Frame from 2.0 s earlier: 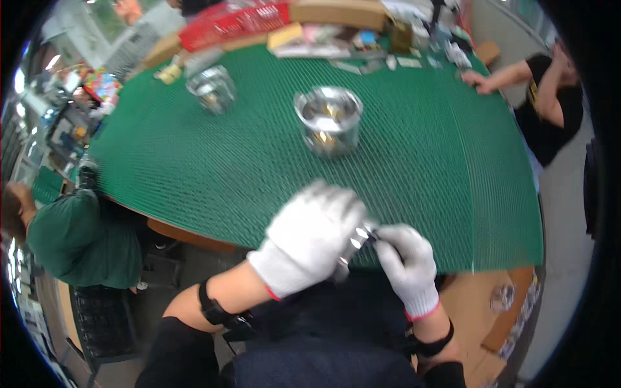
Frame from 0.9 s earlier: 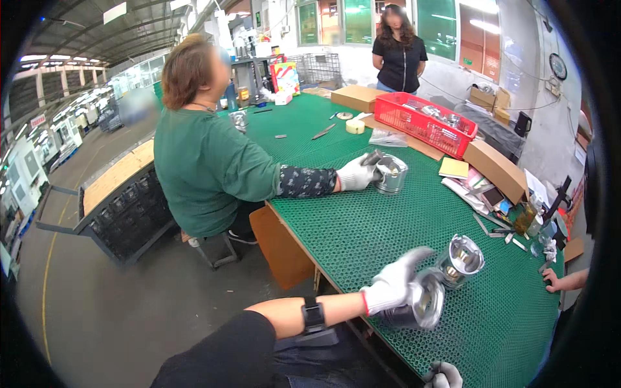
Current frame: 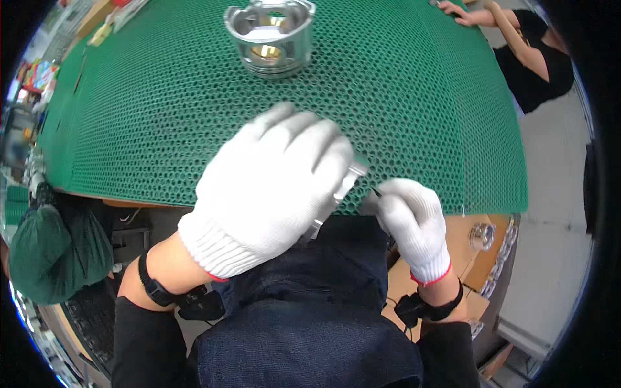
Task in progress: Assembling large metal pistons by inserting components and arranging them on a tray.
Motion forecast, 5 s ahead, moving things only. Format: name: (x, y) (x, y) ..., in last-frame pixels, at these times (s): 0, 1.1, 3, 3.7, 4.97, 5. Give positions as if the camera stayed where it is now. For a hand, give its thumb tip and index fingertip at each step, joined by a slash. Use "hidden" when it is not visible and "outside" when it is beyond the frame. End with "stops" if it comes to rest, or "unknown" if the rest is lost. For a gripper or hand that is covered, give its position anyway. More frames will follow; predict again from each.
large silver metal piston: (328, 194) (124, 89) (101, 96) stops
large silver metal piston: (272, 37) (272, 37) (298, 182) (301, 147) (305, 152) (295, 152)
thin metal deburring tool: (376, 193) (401, 159) (381, 181) (328, 168) hidden hidden
left hand: (317, 193)/(343, 151) (99, 87)/(102, 78) (293, 187)/(307, 142) (305, 103)/(321, 85) (315, 127)/(330, 99) (314, 128)/(330, 95)
right hand: (381, 201)/(370, 203) (404, 170)/(410, 169) (390, 181)/(384, 179) (331, 175)/(359, 181) (345, 208)/(363, 204) (346, 213)/(363, 208)

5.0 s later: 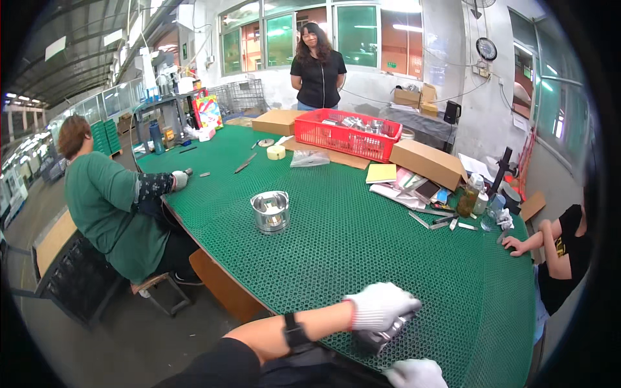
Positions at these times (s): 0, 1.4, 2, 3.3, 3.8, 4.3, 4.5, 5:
large silver metal piston: (381, 330) (401, 348) (379, 307) (264, 225) stops
large silver metal piston: outside outside hidden outside outside outside outside (388, 304)
thin metal deburring tool: hidden (409, 350) hidden (457, 322) stops
left hand: (394, 322)/(410, 307) (395, 345)/(417, 326) (379, 292)/(392, 262) (366, 384)/(408, 362) outside/(436, 364) outside/(429, 364) (340, 302)/(364, 281) (214, 252)/(240, 240)
right hand: (388, 371)/(398, 373) (407, 353)/(404, 355) (444, 329)/(448, 312) unknown

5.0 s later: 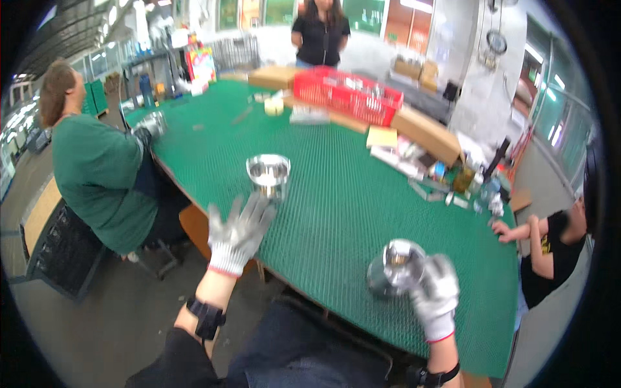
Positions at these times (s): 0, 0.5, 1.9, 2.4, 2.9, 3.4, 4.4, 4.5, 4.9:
large silver metal piston: (397, 269) (403, 263) (352, 268) (358, 265) (359, 261) (393, 310) (392, 300) (395, 299) (363, 264)
thin metal deburring tool: (452, 294) (452, 294) (426, 335) (421, 330) (427, 320) (408, 320) (408, 314) (402, 320) hidden
left hand: (215, 206)/(244, 194) (282, 159)/(305, 141) (333, 276)/(339, 263) (290, 277)/(296, 257) (336, 268)/(333, 241) (383, 304)/(400, 288) (402, 277)/(407, 274) (402, 276)/(407, 275) (365, 256)/(366, 234)
right hand: (411, 282)/(422, 259) (503, 275)/(493, 264) (442, 317)/(439, 302) (435, 313)/(435, 299) (442, 308)/(441, 296) (425, 321)/(413, 317) (405, 319)/(415, 324) (403, 324)/(413, 328) (413, 349)/(404, 353)

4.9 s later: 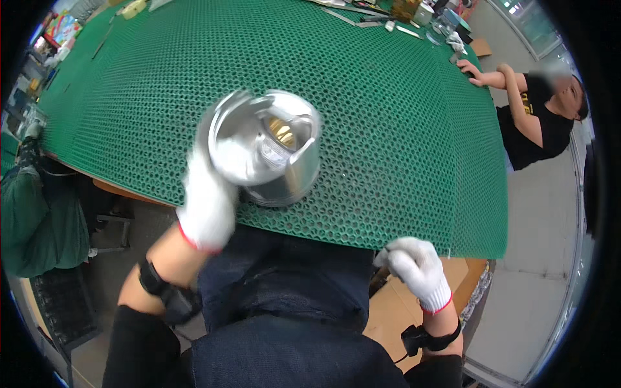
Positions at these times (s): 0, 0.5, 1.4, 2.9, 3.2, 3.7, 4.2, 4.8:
large silver metal piston: (265, 145) (295, 151) (346, 194) (91, 93) (97, 88) stops
thin metal deburring tool: hidden hidden (362, 218) (421, 140) stops
left hand: (261, 132)/(254, 93) (272, 150)/(262, 103) (358, 157)/(372, 141) (86, 75)/(97, 73) (8, 194)/(20, 155) (93, 210)/(116, 191) (154, 225)/(190, 193) (179, 329)/(174, 236)
right hand: (395, 258)/(383, 260) (389, 263)/(367, 272) (364, 223)/(378, 229) (349, 329)/(351, 327) (401, 264)/(395, 260) (447, 247)/(439, 228) (499, 256)/(492, 219) (550, 250)/(539, 158)

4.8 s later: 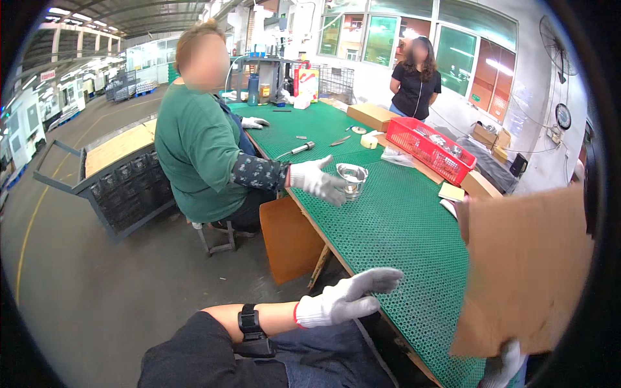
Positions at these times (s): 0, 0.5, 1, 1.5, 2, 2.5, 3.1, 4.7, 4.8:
tan cardboard sheet: (524, 272) (436, 221) (253, 82) (253, 82) (253, 82) hidden hidden hidden hidden
left hand: (376, 301)/(396, 274) (308, 275)/(313, 249) (256, 212)/(257, 192) (321, 350)/(331, 341) (321, 350)/(328, 342) (348, 333)/(357, 324) (394, 309)/(383, 326) outside outside
right hand: (525, 334)/(525, 304) (445, 298)/(439, 258) (402, 266)/(384, 263) (390, 342)/(379, 336) (386, 348)/(377, 343) outside outside outside outside

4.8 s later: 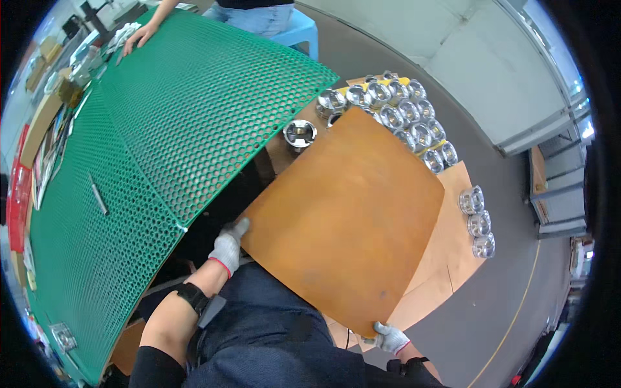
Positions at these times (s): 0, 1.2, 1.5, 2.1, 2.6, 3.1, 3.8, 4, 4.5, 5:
orange-brown square board: (347, 220) (43, 315) outside (223, 379) (204, 371) (152, 371) hidden hidden hidden hidden
left hand: (242, 218)/(247, 218) (193, 375)/(185, 370) (206, 367)/(201, 364) outside outside (110, 362)/(111, 364) (147, 337)/(131, 306) (159, 286)/(137, 245) (160, 290)/(139, 251) (182, 290)/(161, 245)
right hand: (375, 323)/(369, 316) (68, 318)/(60, 299) outside (177, 372)/(176, 371) (156, 373)/(149, 371) (193, 303)/(186, 298) (336, 248)/(337, 236) (333, 224)/(334, 198) (330, 220)/(330, 199) (328, 219)/(323, 206)

